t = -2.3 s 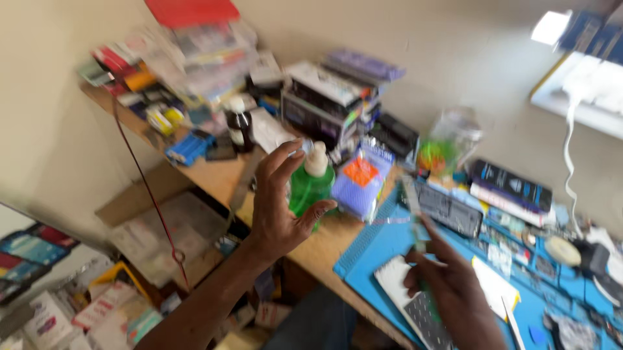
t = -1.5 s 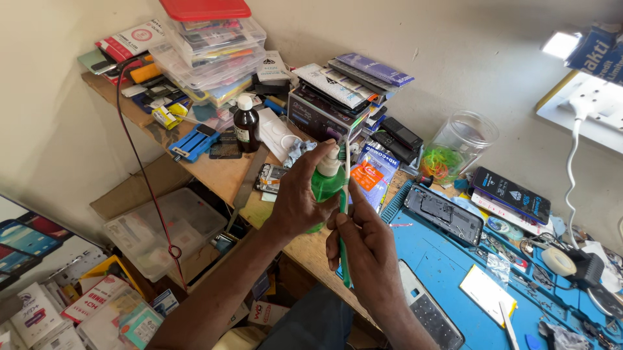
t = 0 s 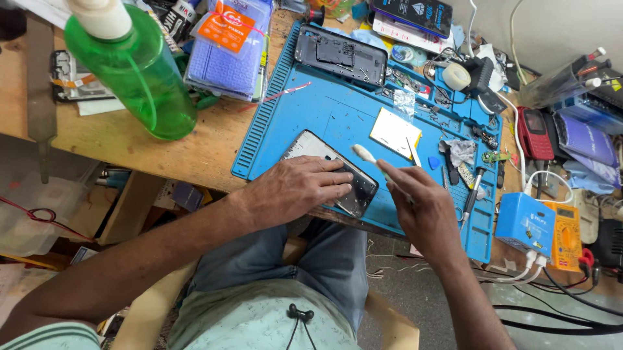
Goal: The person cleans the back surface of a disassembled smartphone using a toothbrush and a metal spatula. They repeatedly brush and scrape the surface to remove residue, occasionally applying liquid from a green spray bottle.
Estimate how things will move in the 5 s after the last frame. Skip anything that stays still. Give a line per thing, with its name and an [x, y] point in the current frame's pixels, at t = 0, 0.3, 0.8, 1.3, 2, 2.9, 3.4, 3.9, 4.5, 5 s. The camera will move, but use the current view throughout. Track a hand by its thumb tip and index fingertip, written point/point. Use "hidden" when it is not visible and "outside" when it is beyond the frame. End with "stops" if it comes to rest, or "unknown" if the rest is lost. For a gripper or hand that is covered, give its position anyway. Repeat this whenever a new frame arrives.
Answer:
green and white toothbrush: [387, 175] [370, 169] [353, 158] [339, 145] [337, 141] [367, 172] [393, 191] [341, 154] [347, 161] [393, 206]
silver and black smartphone frame: [331, 173] [330, 161] [324, 158] [324, 161] [325, 158] [333, 158] stops
left hand: [328, 200]/[347, 185] [327, 189]/[347, 176] [326, 187]/[345, 176] [329, 189]/[347, 179] [329, 195]/[342, 183] [328, 188]/[346, 177] [323, 189]/[346, 176] stops
right hand: [389, 185]/[381, 161] [380, 183]/[364, 160] [369, 168]/[348, 146] [354, 152]/[337, 132] [353, 156]/[335, 134] [380, 182]/[363, 158] [402, 207]/[385, 183] [356, 164]/[339, 142] [360, 168]/[343, 148] [402, 229]/[383, 204]

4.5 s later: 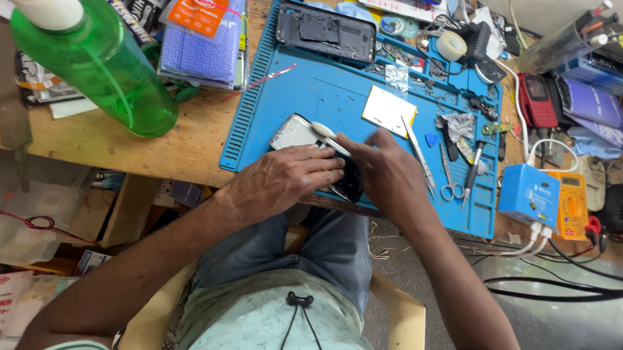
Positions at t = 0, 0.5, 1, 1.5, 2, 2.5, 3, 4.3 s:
green and white toothbrush: [344, 151] [397, 194] [400, 189] [401, 190] [388, 226] [385, 223] [393, 218] [391, 222]
right hand: [358, 156]/[339, 137] [407, 217]/[386, 193] [406, 212]/[387, 186] [409, 216]/[392, 187] [392, 233]/[374, 208] [390, 242]/[369, 216] [394, 228]/[375, 204] [392, 232]/[376, 198]

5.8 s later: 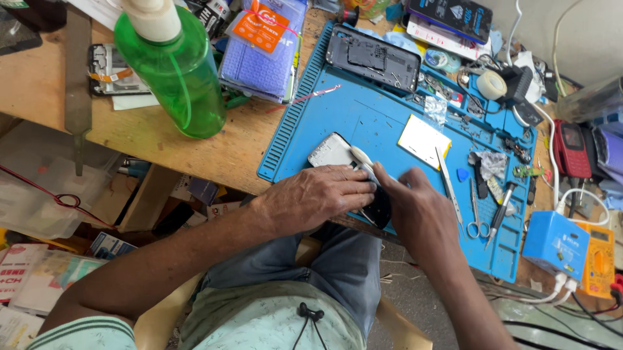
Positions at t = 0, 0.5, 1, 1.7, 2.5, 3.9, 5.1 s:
green and white toothbrush: [377, 179] [362, 155] [353, 160] [482, 192] [482, 208] stops
metal tweezers (scraping tool): [448, 185] [448, 185] [448, 185] [448, 185] [476, 217] [478, 231] [464, 217]
silver and black smartphone frame: [349, 179] [351, 183] [346, 185] [341, 172] [358, 179] [366, 174] [357, 172]
left hand: [350, 209]/[370, 195] [351, 210]/[366, 198] [349, 211]/[366, 199] [327, 200]/[355, 187] [354, 203]/[374, 195] [358, 222]/[374, 193] [368, 212]/[388, 192]
right hand: [390, 192]/[371, 163] [373, 170]/[351, 148] [373, 168]/[353, 147] [482, 201]/[489, 174] [430, 200]/[440, 189] [433, 207]/[438, 197] [417, 195]/[420, 190]

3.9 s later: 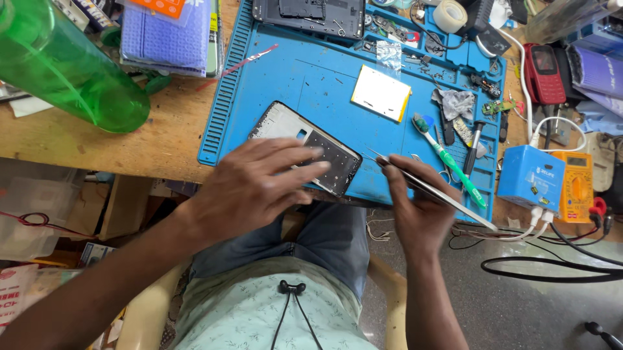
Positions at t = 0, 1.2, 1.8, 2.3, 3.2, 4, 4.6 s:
metal tweezers (scraping tool): [434, 191] [420, 176] [398, 184] [401, 182] [389, 168] [395, 164] [396, 154]
left hand: [308, 203]/[319, 167] [322, 187]/[340, 161] [322, 181]/[338, 159] [320, 180]/[338, 162] [321, 184]/[333, 168] [317, 181]/[331, 166] [320, 186]/[331, 162]
right hand: [390, 169]/[395, 157] [373, 158]/[376, 153] [363, 163]/[368, 151] [358, 157]/[362, 147] [348, 148]/[350, 138] [352, 147]/[355, 139] [356, 146]/[359, 140]

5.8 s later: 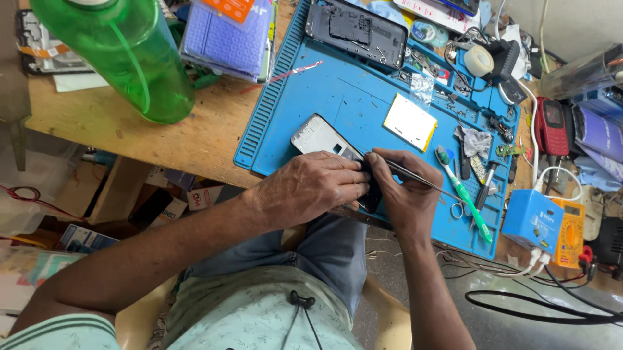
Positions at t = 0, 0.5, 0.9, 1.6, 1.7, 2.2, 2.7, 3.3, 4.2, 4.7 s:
metal tweezers (scraping tool): [415, 178] [412, 170] [410, 163] [411, 169] [405, 160] [403, 163] [397, 157] [394, 155] [396, 166] [395, 165]
left hand: [350, 195]/[364, 183] [350, 196]/[364, 183] [353, 203]/[364, 183] [352, 198]/[363, 188] [352, 203]/[357, 189] [330, 181]/[351, 163] stops
right hand: [371, 153]/[373, 148] [368, 149]/[369, 144] [365, 148]/[367, 142] [365, 144]/[367, 139] [363, 147]/[365, 142] [359, 147]/[361, 138] [357, 145]/[358, 136] [352, 140]/[354, 131] [352, 142]/[348, 129] [351, 142]/[347, 129]

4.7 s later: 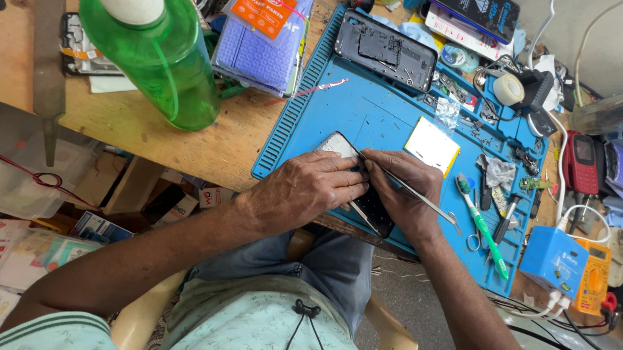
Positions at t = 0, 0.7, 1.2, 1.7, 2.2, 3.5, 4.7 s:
metal tweezers (scraping tool): [413, 192] [408, 189] [403, 188] [402, 184] [399, 184] [409, 182] [414, 182]
right hand: [370, 164]/[367, 150] [366, 164]/[364, 149] [364, 163]/[360, 147] [360, 158]/[356, 142] [362, 158]/[358, 142] [367, 161]/[366, 148] [369, 158]/[369, 147]

